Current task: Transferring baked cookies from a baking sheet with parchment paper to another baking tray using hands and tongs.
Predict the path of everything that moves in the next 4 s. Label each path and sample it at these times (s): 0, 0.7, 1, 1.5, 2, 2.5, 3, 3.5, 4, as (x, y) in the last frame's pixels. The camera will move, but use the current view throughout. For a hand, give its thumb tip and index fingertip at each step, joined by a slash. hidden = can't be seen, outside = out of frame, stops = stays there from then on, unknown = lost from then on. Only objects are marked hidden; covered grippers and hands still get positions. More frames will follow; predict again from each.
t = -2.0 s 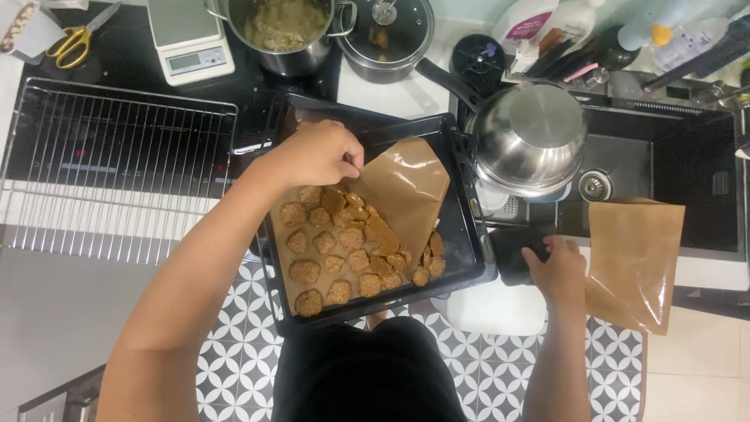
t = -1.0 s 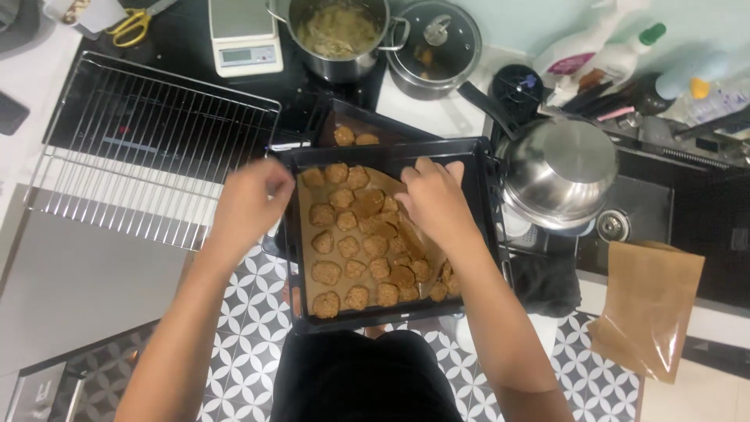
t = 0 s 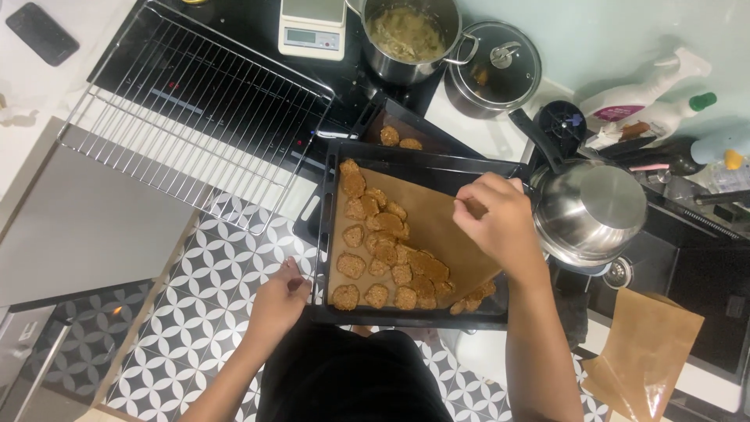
brown parchment sheet: (416, 234) (426, 227) (436, 222) (468, 234) (484, 237) (491, 237) (483, 233) (480, 233) (489, 206)
black cloth pot holder: (572, 311) (572, 311) (572, 311) (572, 311) (566, 308) (568, 311) (521, 298) stops
batch of baked cookies: (387, 249) (391, 245) (398, 237) (431, 262) (465, 264) (465, 264) (465, 264) (452, 264) (462, 245)
left hand: (306, 284)/(302, 284) (292, 286)/(295, 288) (279, 289)/(285, 291) (468, 187)/(479, 163) (484, 199)/(477, 192) (489, 198)/(487, 188) (482, 199)/(478, 190) (493, 191)/(494, 184) (527, 167)/(529, 159)
right hand: (457, 205)/(461, 201) (469, 190)/(473, 185) (472, 185)/(475, 181) (484, 197)/(488, 194) (576, 313)/(609, 304) (566, 323)/(591, 317) (507, 306)/(541, 310) (502, 303)/(519, 308) (502, 303)/(518, 311)

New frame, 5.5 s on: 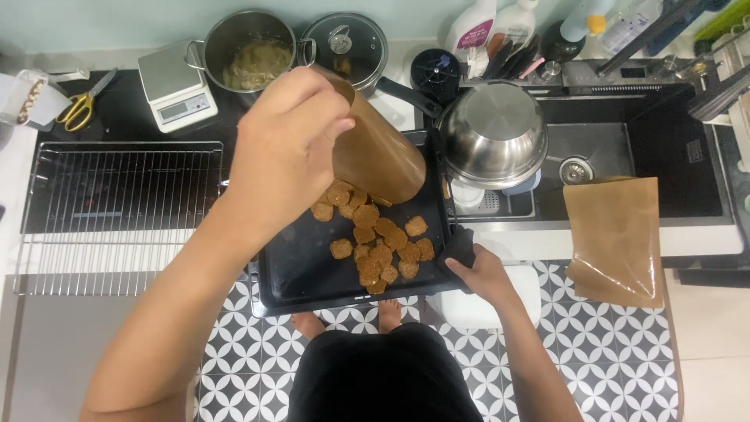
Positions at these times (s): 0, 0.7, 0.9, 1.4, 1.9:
brown parchment sheet: (366, 147) (360, 147) (339, 142) (75, 126) (129, 211)
batch of baked cookies: (375, 240) (379, 237) (379, 240) (373, 223) (377, 214)
left hand: (348, 118)/(335, 122) (318, 107)/(313, 104) (284, 89)/(285, 93) outside (75, 274)/(64, 283)

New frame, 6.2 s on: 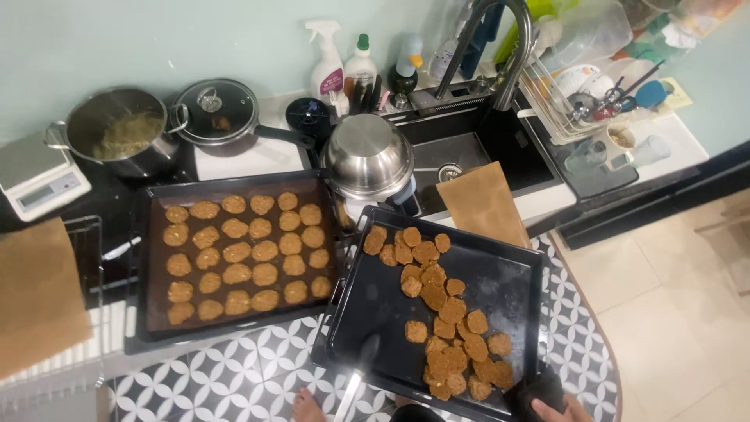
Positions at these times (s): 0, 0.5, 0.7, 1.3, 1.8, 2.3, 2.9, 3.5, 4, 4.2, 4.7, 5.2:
black baking tray: (439, 311) (439, 299) (448, 299) (443, 295) (442, 305) (448, 310) (442, 303) stops
black cloth pot holder: (539, 393) (539, 355) (544, 354) (542, 345) (543, 353) (544, 360) (544, 354) stops
metal tongs with black tips: hidden (369, 378) (365, 365) (349, 309) (398, 283) (364, 301) (407, 312) (407, 290) (410, 295) (407, 304) (406, 316) (290, 303)
batch of baked cookies: (448, 316) (447, 297) (453, 301) (452, 300) (454, 309) stops
right hand: (536, 402)/(532, 390) (540, 359)/(534, 353) (542, 355)/(535, 351) (541, 347)/(534, 346) (539, 354)/(540, 352) (541, 362)/(539, 357) (540, 353)/(538, 353) stops

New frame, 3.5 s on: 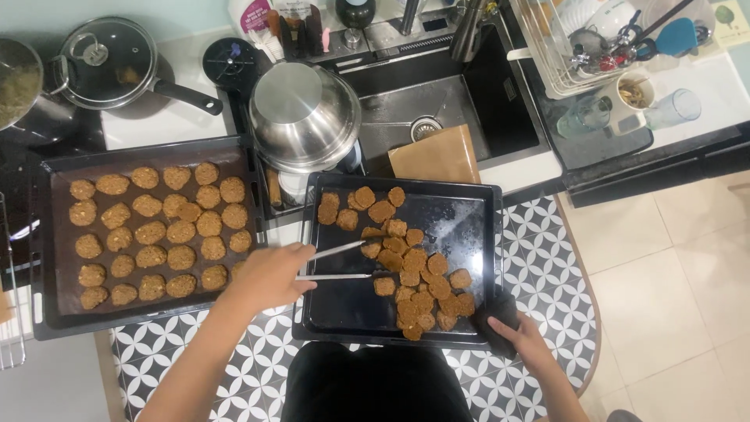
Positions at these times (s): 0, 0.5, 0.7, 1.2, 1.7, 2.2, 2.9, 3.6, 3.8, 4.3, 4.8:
metal tongs with black tips: (340, 261) (340, 268) (339, 275) (338, 287) (210, 269) (296, 290) (264, 264) (303, 285) (305, 281) (199, 279) (322, 283)
left hand: (314, 287)/(309, 254) (308, 286)/(315, 252) (306, 298)/(303, 273) (309, 316)/(304, 296) (208, 312)/(190, 301) (285, 313)/(260, 291) (268, 305)/(253, 298) (297, 318)/(273, 299) (300, 314)/(278, 303) (210, 318)/(184, 315) (319, 313)/(296, 306)

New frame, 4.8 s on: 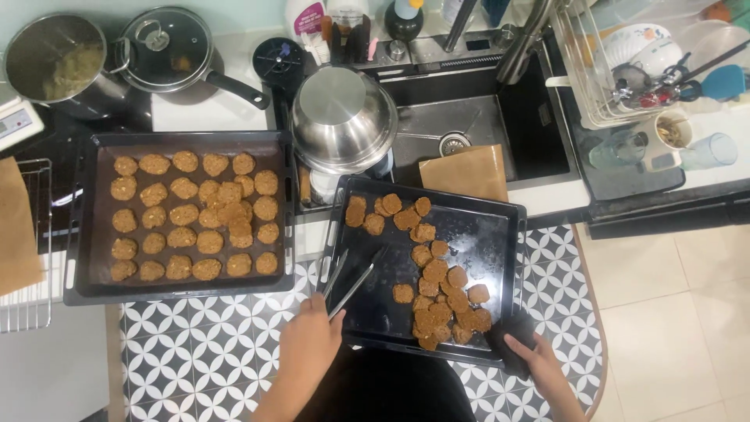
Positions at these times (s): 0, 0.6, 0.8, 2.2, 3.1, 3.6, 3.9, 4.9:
metal tongs with black tips: (347, 282) (352, 264) (326, 268) (386, 244) (135, 235) outside (57, 230) (373, 264)
batch of baked cookies: (436, 279) (437, 279) (437, 281) (437, 282) (443, 282) (449, 282) (452, 286) (433, 281)
left hand: (342, 311)/(320, 303) (348, 297)/(327, 288) (323, 301)/(304, 295) (382, 270)/(362, 265) (160, 265)/(141, 276) (17, 234)/(12, 244) (74, 221)/(71, 204) (359, 292)/(348, 275)
right hand: (511, 337)/(521, 335) (511, 334)/(513, 332) (511, 334)/(513, 331) (509, 333)/(509, 329) (513, 339)/(510, 327) (517, 337)/(516, 330) (521, 337)/(531, 335) (503, 331)/(501, 326)

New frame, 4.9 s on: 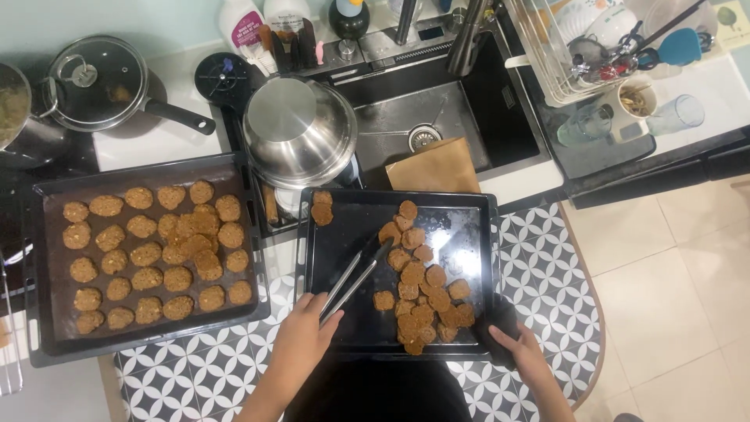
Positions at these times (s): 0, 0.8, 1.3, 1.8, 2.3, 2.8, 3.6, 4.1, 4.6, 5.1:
metal tongs with black tips: (352, 281) (166, 285) (380, 272) (365, 278) (361, 280) (181, 276) (383, 312) (239, 283) (230, 242) (273, 93)
left hand: (340, 313)/(327, 296) (194, 324)/(174, 330) (370, 300)/(355, 279) (357, 309)/(335, 286) (351, 312)/(333, 295) (199, 318)/(172, 322) (371, 343)/(355, 318) (252, 327)/(235, 321) (237, 278)/(231, 284) (293, 118)/(262, 126)
right hand: (493, 329)/(492, 322) (494, 324)/(492, 319) (493, 322)/(491, 316) (491, 321)/(490, 317) (493, 319)/(491, 313) (495, 317)/(493, 314) (496, 317)/(494, 309) (496, 316)/(494, 312) (499, 310)/(493, 310) (493, 314)/(490, 312)

